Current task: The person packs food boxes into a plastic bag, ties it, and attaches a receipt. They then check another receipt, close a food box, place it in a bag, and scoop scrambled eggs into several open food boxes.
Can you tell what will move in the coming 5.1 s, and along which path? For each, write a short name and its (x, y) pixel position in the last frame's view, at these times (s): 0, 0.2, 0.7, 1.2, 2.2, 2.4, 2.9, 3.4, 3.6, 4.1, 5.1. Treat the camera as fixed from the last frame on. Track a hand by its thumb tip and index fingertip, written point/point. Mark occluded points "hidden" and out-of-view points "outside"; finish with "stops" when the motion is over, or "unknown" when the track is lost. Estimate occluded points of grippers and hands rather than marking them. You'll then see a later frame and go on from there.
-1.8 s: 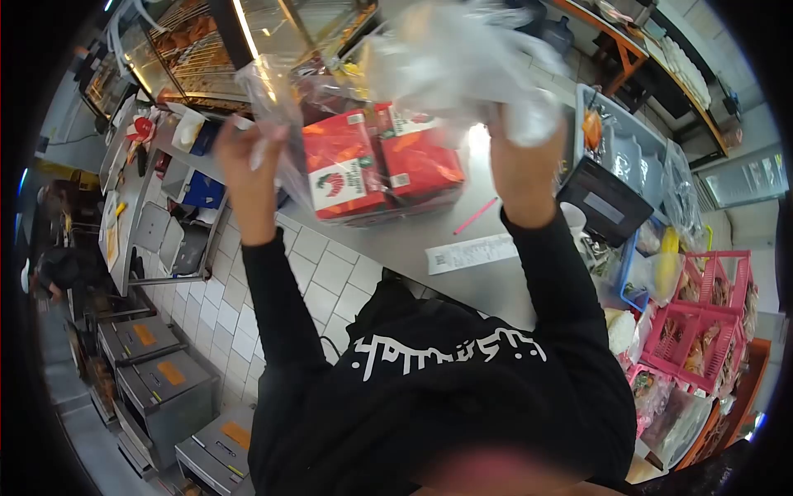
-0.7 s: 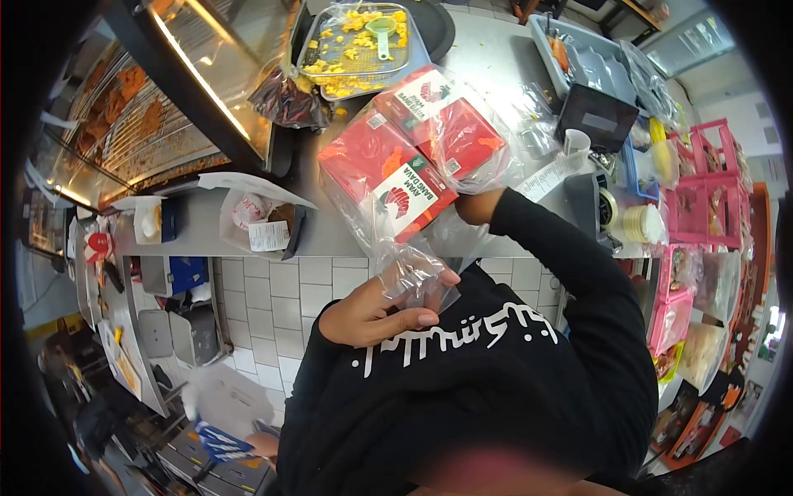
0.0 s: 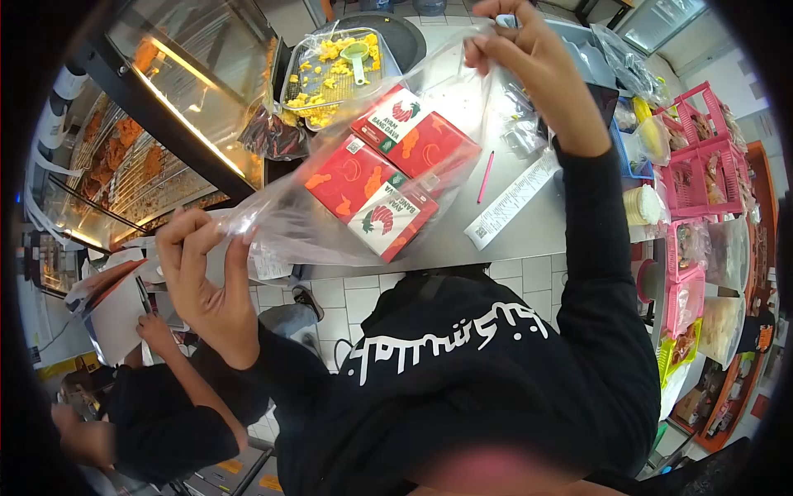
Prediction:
clear plastic bag of red food boxes: (387, 174) (391, 212) (408, 226) (420, 235) (549, 86) (481, 45) (472, 189) (461, 215) (478, 209) (468, 207) (455, 208)
left hand: (242, 230)/(229, 219) (329, 179)/(313, 157) (384, 184)/(391, 152) (413, 219)/(407, 198) unknown
right hand: (482, 38)/(481, 12) (378, 195)/(343, 144) (321, 202)/(307, 195) (309, 233)/(326, 216) (618, 105)/(623, 55) (615, 107)/(590, 65) (666, 196)/(665, 195) (660, 205)/(661, 204) (659, 205)/(660, 203) (661, 205)/(661, 204) (558, 175)/(553, 156)

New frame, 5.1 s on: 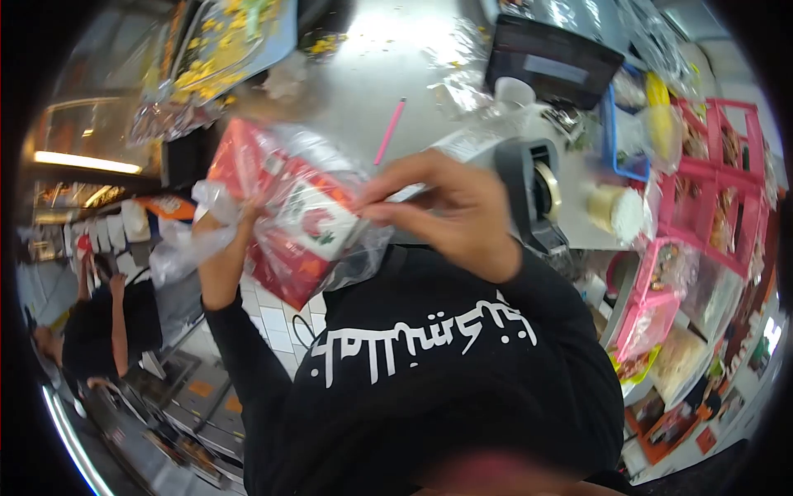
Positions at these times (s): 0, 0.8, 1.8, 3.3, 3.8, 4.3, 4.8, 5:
clear plastic bag of red food boxes: (297, 211) (273, 195) (282, 194) (279, 197) (290, 204) (284, 203) (270, 201) (269, 205)
left hand: (258, 209)/(253, 211) (249, 244)/(239, 231) (248, 225)/(244, 220) (246, 223)/(247, 215) (247, 224)/(239, 222) (199, 190)/(204, 189) (216, 211)/(216, 205) (229, 215)/(215, 209)
right hand: (381, 212)/(375, 179) (272, 244)/(262, 212) (277, 234)/(262, 224) (256, 212)/(254, 201) (293, 148)/(291, 145) (447, 153)/(451, 141) (244, 205)/(224, 192) (216, 202)/(204, 198)

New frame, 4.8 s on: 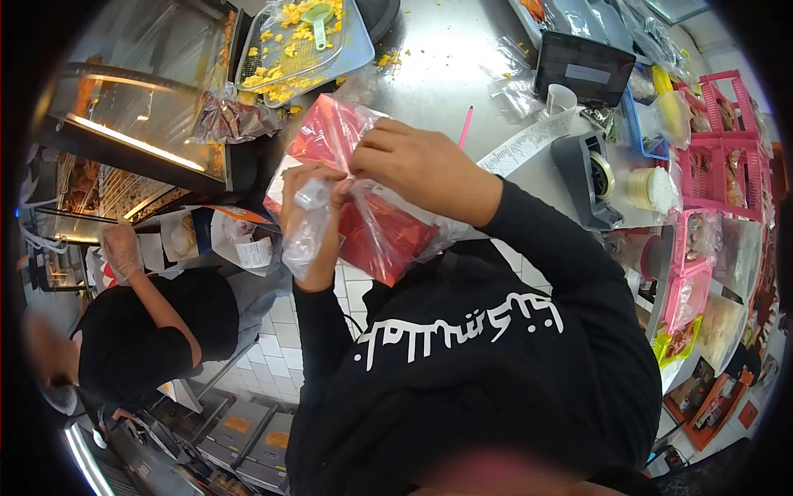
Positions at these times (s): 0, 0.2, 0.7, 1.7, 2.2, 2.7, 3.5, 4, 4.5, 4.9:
clear plastic bag of red food boxes: (362, 198) (362, 202) (362, 189) (357, 185) (357, 185) (357, 185) (357, 185) (357, 185) (357, 185) (348, 177)
long paper receipt: (520, 146) (520, 146) (520, 146) (520, 146) (597, 230) (555, 298) (608, 269) (588, 264) (488, 248) (410, 211)
left hand: (348, 181)/(339, 180) (355, 191)/(340, 183) (351, 191)/(345, 190) (536, 260)/(526, 249) (499, 296)/(523, 281) (591, 224)/(600, 201) (627, 251)/(629, 242) (587, 240)/(589, 245) (482, 266)/(487, 247) (399, 178)/(388, 154)
right hand: (377, 178)/(353, 166) (354, 169)/(340, 164) (392, 178)/(377, 173) (529, 197)/(527, 172) (594, 264)/(593, 267) (606, 303)/(602, 303) (620, 313)/(614, 311) (613, 311)/(609, 310) (546, 249)/(539, 254) (454, 204)/(463, 220)

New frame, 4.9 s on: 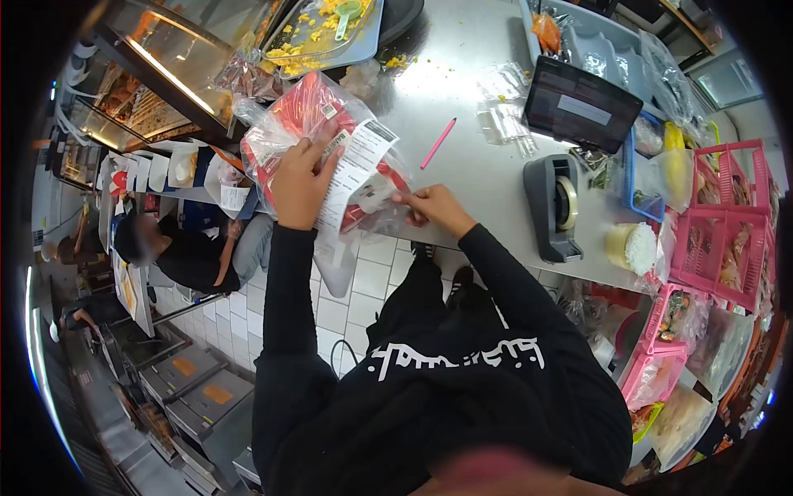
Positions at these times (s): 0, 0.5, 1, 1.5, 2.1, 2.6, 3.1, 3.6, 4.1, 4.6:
long paper receipt: (347, 186) (343, 184) (336, 192) (336, 192) (336, 192) (336, 192) (336, 192) (348, 171) (363, 193) (366, 159)
left hand: (338, 151)/(333, 128) (340, 255)/(336, 256) (374, 300)/(363, 297) (557, 269)/(561, 274) (557, 271)/(556, 279) (541, 251)/(540, 260) (528, 244)/(526, 256) (328, 201)/(329, 192) (287, 186)/(279, 169) unknown
right hand: (399, 196)/(407, 216) (576, 234)/(584, 229) (574, 252)/(572, 248) (559, 374)/(554, 371) (543, 355)/(539, 354) (523, 337)/(523, 338) (499, 326)/(498, 327) (418, 263)/(429, 269) (387, 216)/(404, 225) (269, 161)/(264, 147)

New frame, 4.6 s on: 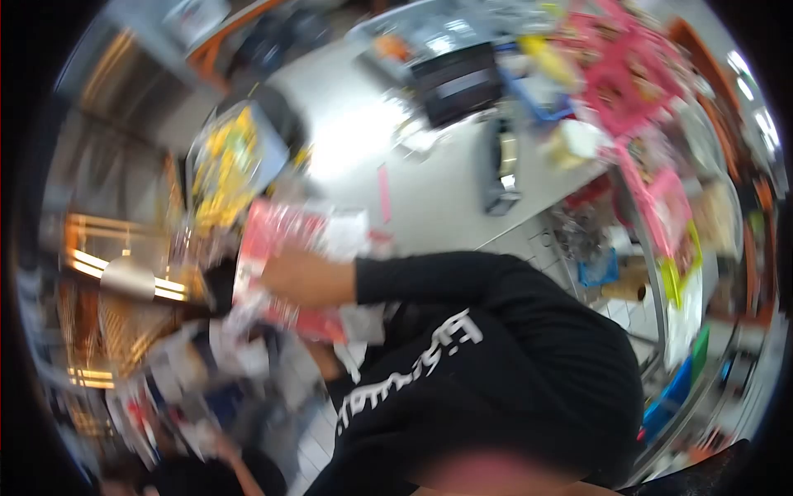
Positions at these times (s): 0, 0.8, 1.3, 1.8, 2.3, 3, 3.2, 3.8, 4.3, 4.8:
clear plastic bag of red food boxes: (297, 273) (642, 303) (728, 371) (743, 364) (758, 325) (748, 280) (733, 273) (750, 299) hidden hidden
long paper receipt: (347, 242) (662, 380) (737, 383) (750, 370) (758, 323) (725, 310) (709, 316) (743, 323) hidden hidden
right hand: (275, 295)/(263, 287) (685, 302)/(703, 285) (768, 321)/(767, 310) unknown

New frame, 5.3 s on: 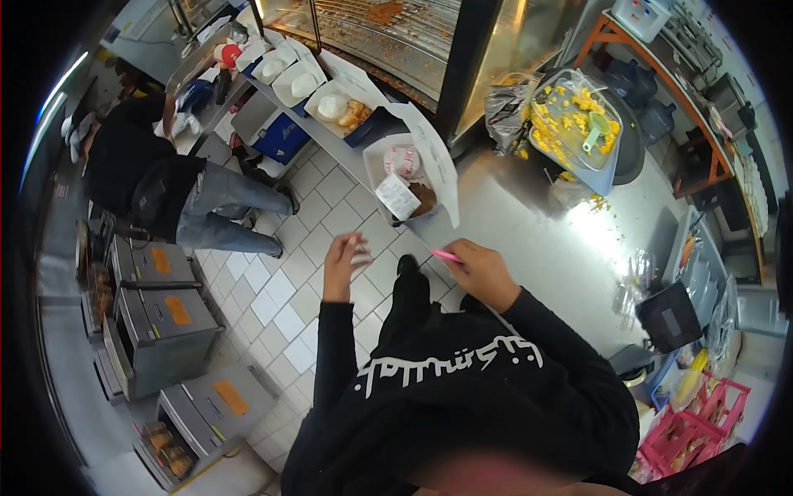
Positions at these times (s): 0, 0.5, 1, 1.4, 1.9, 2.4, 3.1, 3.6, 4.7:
pink pen: (447, 257) (446, 191) (597, 296) (644, 355) (591, 351) (630, 368) (586, 356) (594, 351) (587, 334)
white food box with meat and wrapped rice: (404, 174) (414, 181) (506, 235) (548, 258) (531, 253) stops
short paper receipt: (398, 196) (419, 193) (576, 259) (630, 328) (661, 298) (665, 291) (585, 325) hidden (593, 323)
left hand: (353, 239)/(359, 235) (382, 161)/(378, 156) (475, 221)/(475, 213) (593, 266)/(590, 265) (687, 263)/(692, 288) (687, 254)/(693, 283) (557, 343)/(583, 320) unknown
right hand: (447, 265)/(449, 253) (427, 198)/(438, 177) (575, 278)/(608, 255) (633, 353)/(655, 317) (585, 353)/(583, 352) (620, 344)/(627, 338) (580, 352)/(583, 342) (588, 334)/(584, 342) (582, 335)/(591, 324)

